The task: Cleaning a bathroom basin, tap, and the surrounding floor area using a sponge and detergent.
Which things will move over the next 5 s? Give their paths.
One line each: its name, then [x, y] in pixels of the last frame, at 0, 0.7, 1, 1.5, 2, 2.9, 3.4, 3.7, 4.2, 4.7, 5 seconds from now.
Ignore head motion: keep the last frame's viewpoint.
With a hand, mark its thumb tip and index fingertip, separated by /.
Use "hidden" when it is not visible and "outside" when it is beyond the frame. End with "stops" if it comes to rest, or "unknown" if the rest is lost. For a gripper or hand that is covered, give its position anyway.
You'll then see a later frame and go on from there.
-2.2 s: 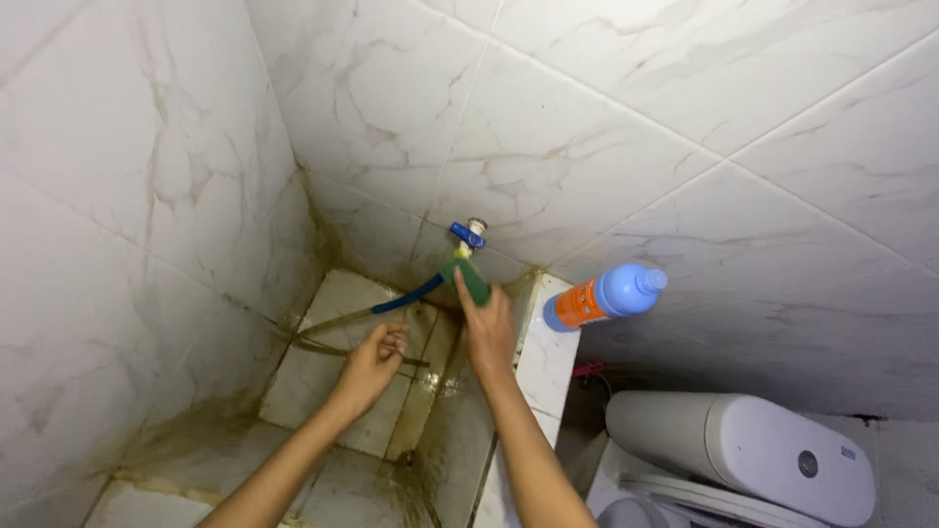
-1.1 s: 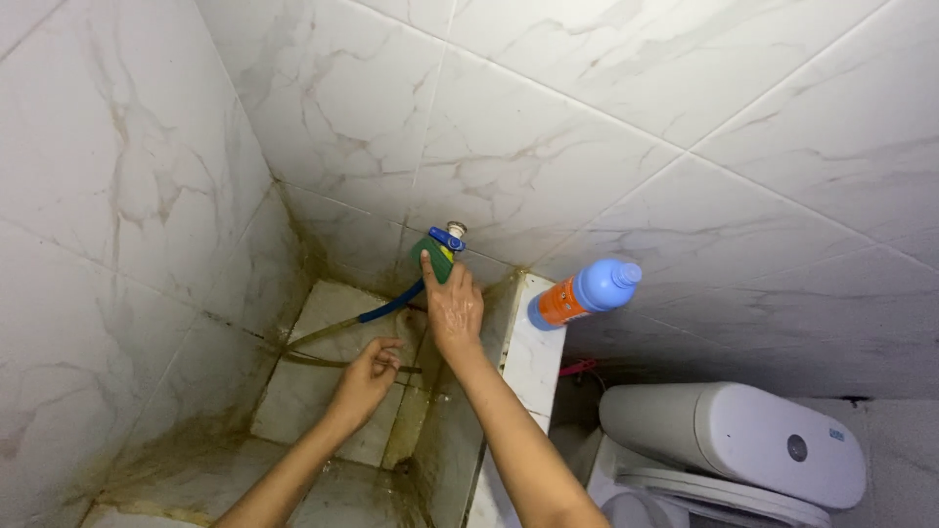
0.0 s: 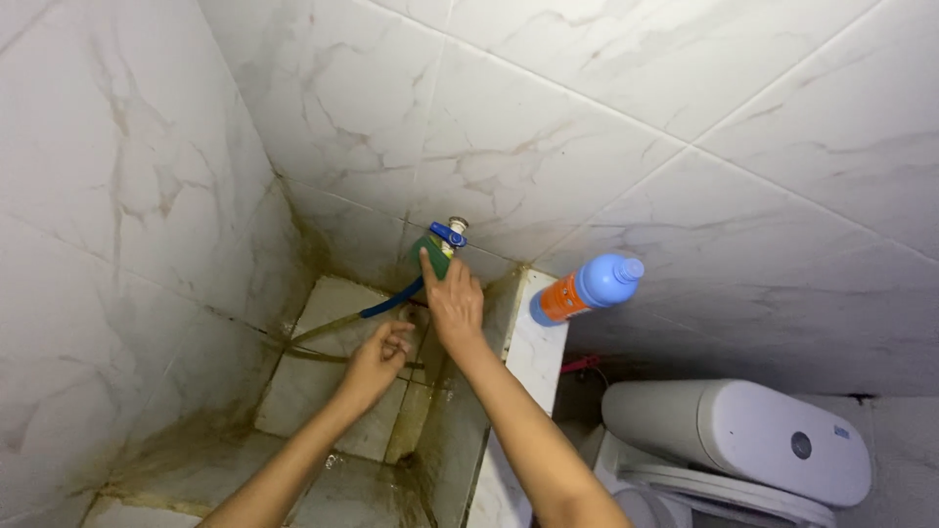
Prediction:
green scrub brush with yellow bristles: [431, 257] [505, 280] [442, 263] [439, 293] [428, 245] [430, 306] [429, 390] [448, 384] [464, 346] [466, 312] [475, 276]
left hand: [400, 354]/[410, 327] [415, 356]/[423, 332] [410, 338]/[420, 315] [420, 313]/[427, 294] [398, 311]/[403, 290] [390, 341]/[397, 317] [397, 388]/[403, 366] [392, 404]/[401, 377] [403, 376]/[407, 352] [398, 338]/[402, 314] [403, 293]/[405, 276]
right hand: [448, 285]/[427, 250] [494, 293]/[507, 277] [461, 303]/[436, 258] [453, 319]/[428, 288] [441, 278]/[420, 240] [425, 338]/[422, 298] [422, 406]/[459, 368] [447, 399]/[466, 365] [455, 371]/[486, 333] [463, 337]/[487, 298] [463, 277]/[495, 267]

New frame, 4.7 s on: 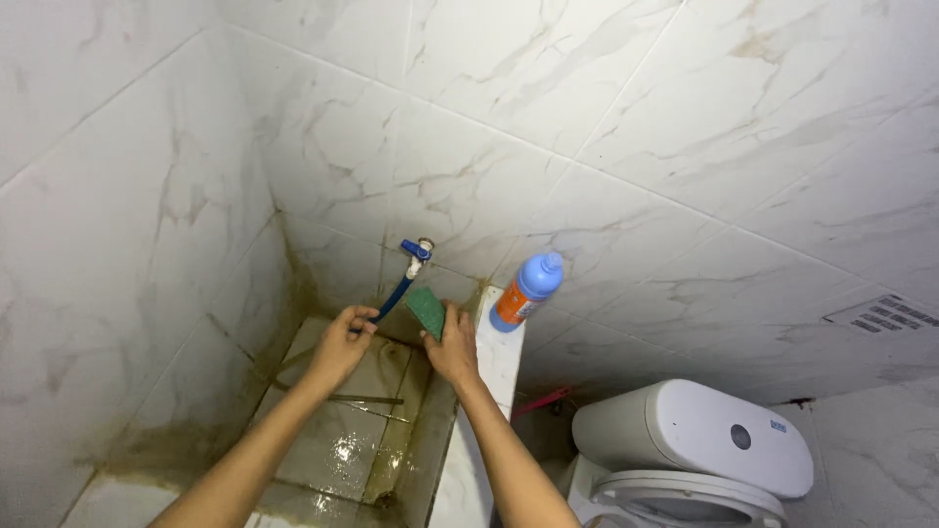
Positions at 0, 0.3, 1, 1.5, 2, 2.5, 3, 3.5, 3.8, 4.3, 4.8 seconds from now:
green scrub brush with yellow bristles: [427, 312] [436, 284] [406, 261] [409, 260] [423, 251] [416, 259] [425, 229] [418, 236] [417, 237] [433, 264] [430, 289]
left hand: [368, 334]/[372, 313] [374, 297]/[376, 284] [406, 233]/[404, 233] [405, 234]/[402, 235] [405, 235]/[400, 237] [404, 235]/[399, 237] [406, 235]/[404, 237] [399, 232]/[404, 232] [386, 239]/[394, 235] [354, 264]/[355, 249] [373, 293]/[384, 274]
right hand: [425, 333]/[445, 300] [425, 286]/[454, 280] [408, 256]/[427, 258] [417, 252]/[428, 256] [420, 247]/[438, 254] [411, 249]/[439, 261] [425, 251]/[429, 222] [409, 266]/[413, 229] [410, 265]/[410, 233] [424, 283]/[434, 263] [419, 306]/[437, 290]

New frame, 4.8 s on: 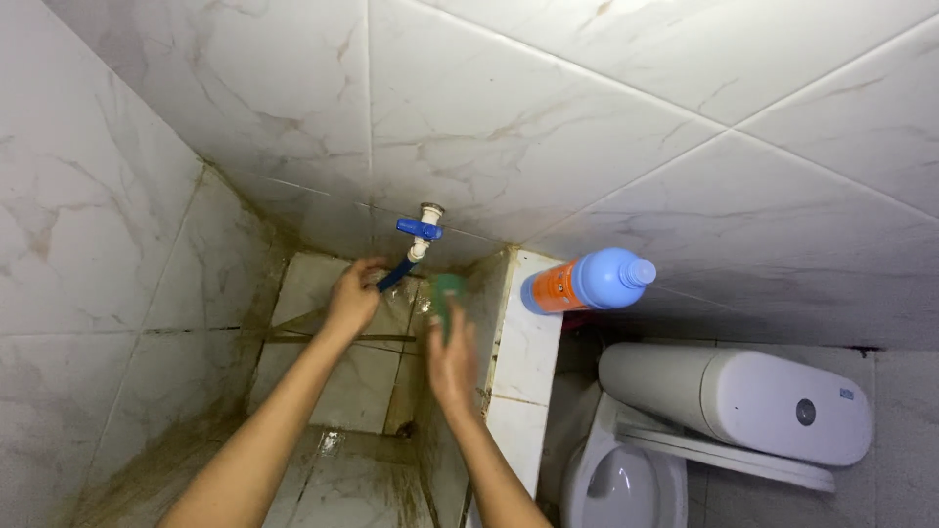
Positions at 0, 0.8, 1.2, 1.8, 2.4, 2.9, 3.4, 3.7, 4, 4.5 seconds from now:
green scrub brush with yellow bristles: [446, 302] [416, 287] [434, 283] [362, 361] [349, 452] [498, 439] [515, 452] [507, 446] stops
blue and yellowish hose: [381, 286] [367, 299] [367, 321] [341, 406] [344, 424] [329, 414] [341, 413] [355, 442] [361, 421] [398, 494]
left hand: [370, 288]/[381, 259] [380, 326]/[376, 279] [384, 335]/[375, 301] [359, 412]/[350, 396] [346, 458]/[344, 446] [340, 428]/[333, 433] [347, 426]/[345, 426] [325, 429]/[347, 445] [319, 428]/[325, 442] [281, 402]/[292, 403]
right hand: [433, 321]/[454, 292] [413, 330]/[406, 286] [430, 327]/[418, 285] [368, 382]/[374, 353] [360, 466]/[353, 414] [509, 426]/[492, 426] [505, 441]/[533, 434] [336, 473]/[351, 448] [343, 446]/[341, 428] [418, 480]/[401, 456]

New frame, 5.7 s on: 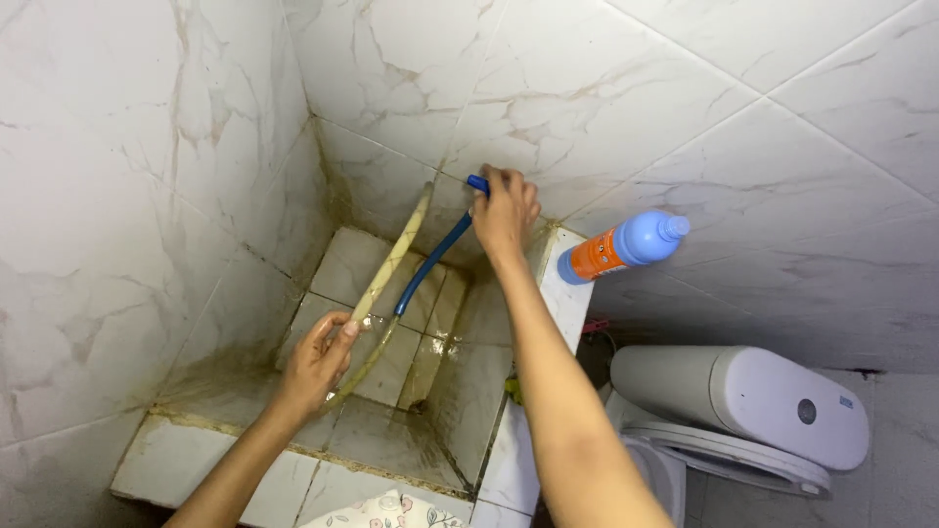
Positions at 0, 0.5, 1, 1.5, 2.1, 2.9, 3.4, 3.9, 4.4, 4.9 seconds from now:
blue and yellowish hose: [352, 381] [352, 382] [389, 350] [412, 374] [428, 364] [428, 356] [399, 327] [423, 382] [434, 390] [375, 330]
blue tap handle: [480, 183] [475, 197] [494, 203] stops
left hand: [353, 327]/[365, 331] [353, 334]/[363, 337] [393, 370]/[395, 371] [409, 390]/[416, 410] [428, 363]/[433, 400] [442, 309]/[447, 331] [445, 220]/[438, 245] [444, 347]/[451, 376] [442, 386]/[436, 397] [378, 329]/[364, 327]
right hand: [481, 192]/[488, 165] [469, 210]/[474, 197] [504, 254]/[496, 246] [501, 237]/[503, 219] [490, 249]/[495, 230] [475, 259]/[479, 239] [420, 319]/[421, 286] [475, 293]/[474, 274] [476, 318]/[460, 317] [464, 278]/[460, 269]

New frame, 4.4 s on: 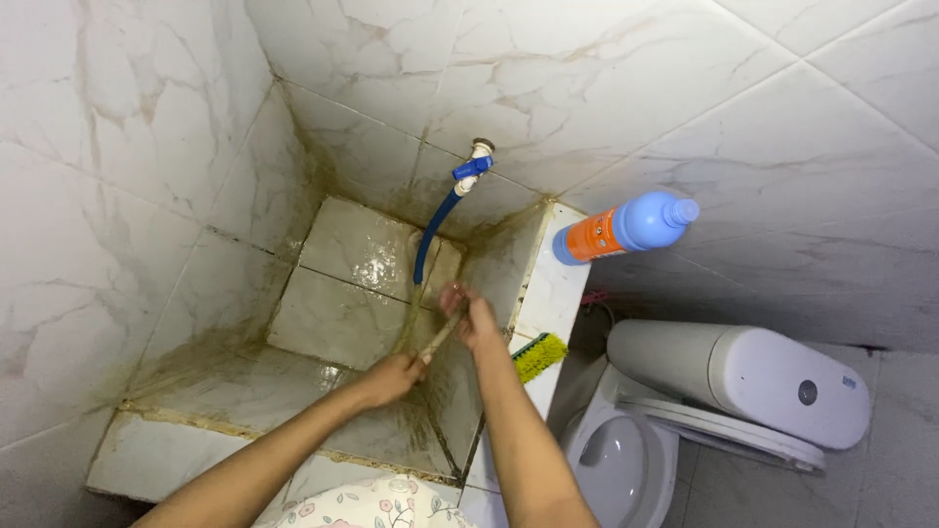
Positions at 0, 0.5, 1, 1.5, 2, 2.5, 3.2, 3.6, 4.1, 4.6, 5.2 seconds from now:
blue and yellowish hose: [424, 356] [359, 298] [423, 291] stops
blue tap handle: [472, 169] [472, 169] [458, 164] [453, 147] [495, 185] stops
left hand: [424, 361]/[419, 371] [351, 305]/[338, 302] [332, 249]/[317, 234] [386, 282]/[382, 265] [433, 333]/[432, 314] [472, 385]/[476, 364] [529, 501]/[538, 469] outside/[576, 520] outside outside outside
right hand: [460, 288]/[443, 287] [445, 245]/[441, 235] [451, 175]/[463, 152] [443, 153]/[471, 145] [455, 380]/[453, 344] [503, 443]/[506, 414] outside/[567, 498] outside outside outside outside

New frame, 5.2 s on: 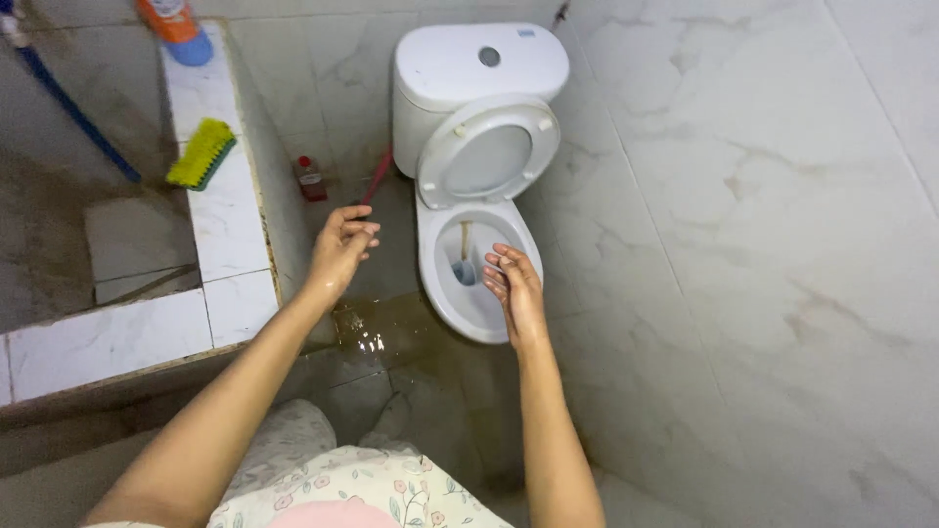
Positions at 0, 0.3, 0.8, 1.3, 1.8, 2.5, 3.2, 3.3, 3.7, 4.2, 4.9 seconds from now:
green scrub brush with yellow bristles: [201, 154] [201, 154] [201, 154] [226, 174] [248, 175] [361, 169] [365, 122] [358, 123] [330, 146] [347, 161] [364, 150]
blue detergent bottle with orange label: [176, 25] [176, 25] [176, 25] [176, 25] [176, 25] [176, 25] [147, 37] [148, 38] [210, 20] outside [418, 10]
left hand: [366, 230]/[365, 211] [335, 227]/[333, 206] [262, 224]/[259, 203] [202, 187]/[178, 161] [231, 182]/[225, 186] [329, 174]/[306, 158] [175, 14]/[63, 2] [164, 12]/outside outside outside [360, 59]/[337, 29]
right hand: [505, 262]/[497, 250] [456, 232]/[449, 222] [319, 177]/[315, 173] [232, 173]/[229, 152] [246, 177]/[253, 180] [342, 165]/[361, 147] [343, 105]/[364, 101] [334, 106]/[358, 105] [307, 126]/[333, 126] [330, 125]/[350, 127] [342, 130]/[360, 131]

